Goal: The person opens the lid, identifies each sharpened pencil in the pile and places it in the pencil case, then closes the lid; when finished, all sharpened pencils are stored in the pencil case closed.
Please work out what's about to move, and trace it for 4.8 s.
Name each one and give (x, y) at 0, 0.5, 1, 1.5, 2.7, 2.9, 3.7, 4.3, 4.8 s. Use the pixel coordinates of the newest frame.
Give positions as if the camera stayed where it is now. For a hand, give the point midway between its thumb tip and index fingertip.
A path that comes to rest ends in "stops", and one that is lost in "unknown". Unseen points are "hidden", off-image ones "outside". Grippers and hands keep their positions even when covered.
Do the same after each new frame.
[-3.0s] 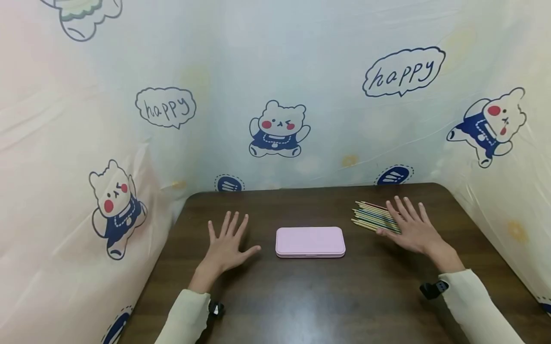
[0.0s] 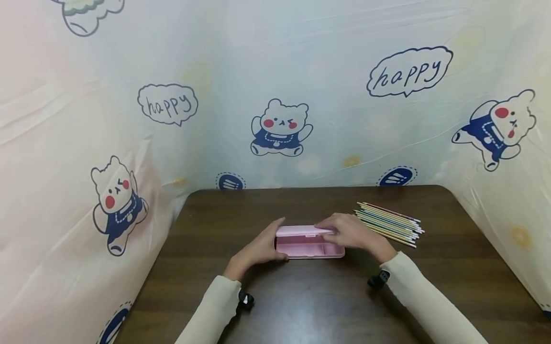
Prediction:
pink pencil case: (310, 242) (311, 231) stops
yellow sharpened pencil: hidden hidden hidden hidden hidden hidden (382, 227) (381, 226) (372, 218)
right hand: (311, 233) (329, 202) (328, 206) (339, 198) (392, 236) (395, 243) (397, 245) (397, 236) (389, 224)

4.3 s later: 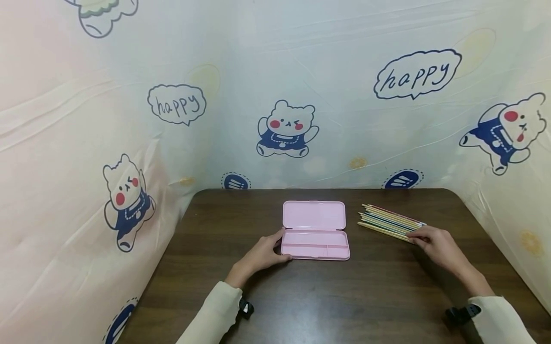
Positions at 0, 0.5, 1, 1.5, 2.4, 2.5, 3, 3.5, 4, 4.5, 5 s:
yellow sharpened pencil: (387, 228) (378, 220) (357, 212) (334, 211) (317, 234) (316, 237) (315, 243) stops
right hand: (403, 238) (395, 227) (377, 218) (352, 213) (329, 234) (328, 236) (323, 243) (331, 232) (359, 219) (384, 223) (395, 234)

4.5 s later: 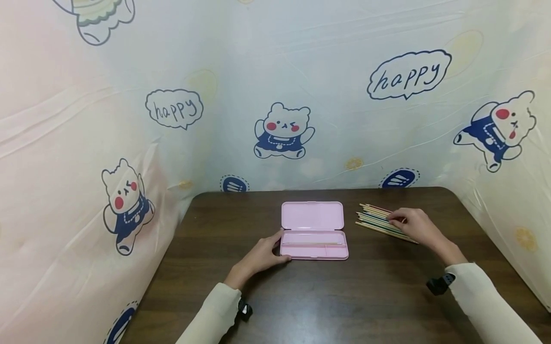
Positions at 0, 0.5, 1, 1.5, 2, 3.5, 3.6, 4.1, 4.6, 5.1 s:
yellow sharpened pencil: hidden hidden (386, 228) (386, 228) (384, 226) (338, 209) (329, 210) (322, 222) (317, 232) (314, 241)
right hand: (381, 222) (393, 232) (393, 237) (393, 238) (395, 231) (343, 210) (339, 212) (325, 222) (321, 232) (317, 239)

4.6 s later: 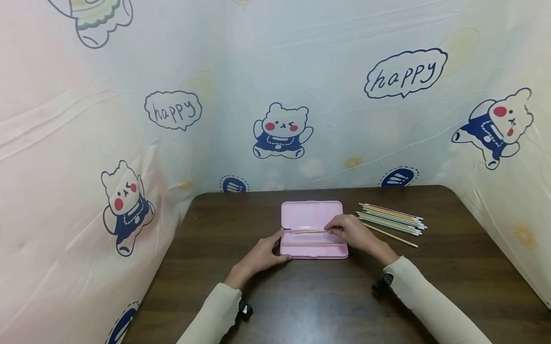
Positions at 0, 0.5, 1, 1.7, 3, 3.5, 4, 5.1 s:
blue sharpened pencil: hidden hidden hidden hidden (386, 224) (386, 224) (384, 225) (353, 208)
right hand: (320, 231) (316, 239) (322, 233) (363, 216) (397, 232) (400, 236) (400, 232) (367, 210)

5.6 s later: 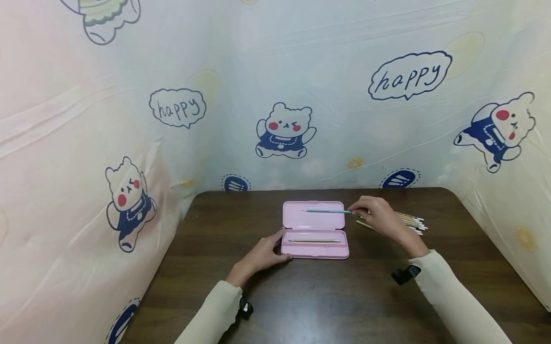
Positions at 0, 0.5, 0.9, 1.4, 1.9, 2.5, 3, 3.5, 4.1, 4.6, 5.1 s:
blue sharpened pencil: (328, 211) (315, 223) (314, 233) (315, 237) stops
right hand: (345, 212) (329, 221) (325, 231) (323, 237) (324, 239) (348, 218) (376, 213) (395, 221) (398, 227) (398, 228) (398, 222)

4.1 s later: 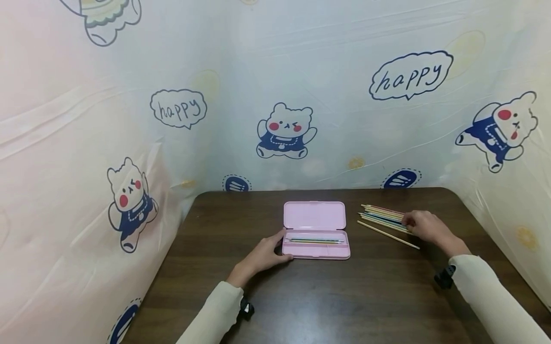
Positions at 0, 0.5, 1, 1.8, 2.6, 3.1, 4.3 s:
blue sharpened pencil: (389, 220) (389, 220) (388, 217) (377, 205) (340, 203) (323, 211) (316, 230)
right hand: (399, 228) (399, 228) (399, 222) (392, 208) (358, 204) (340, 210) (329, 229)

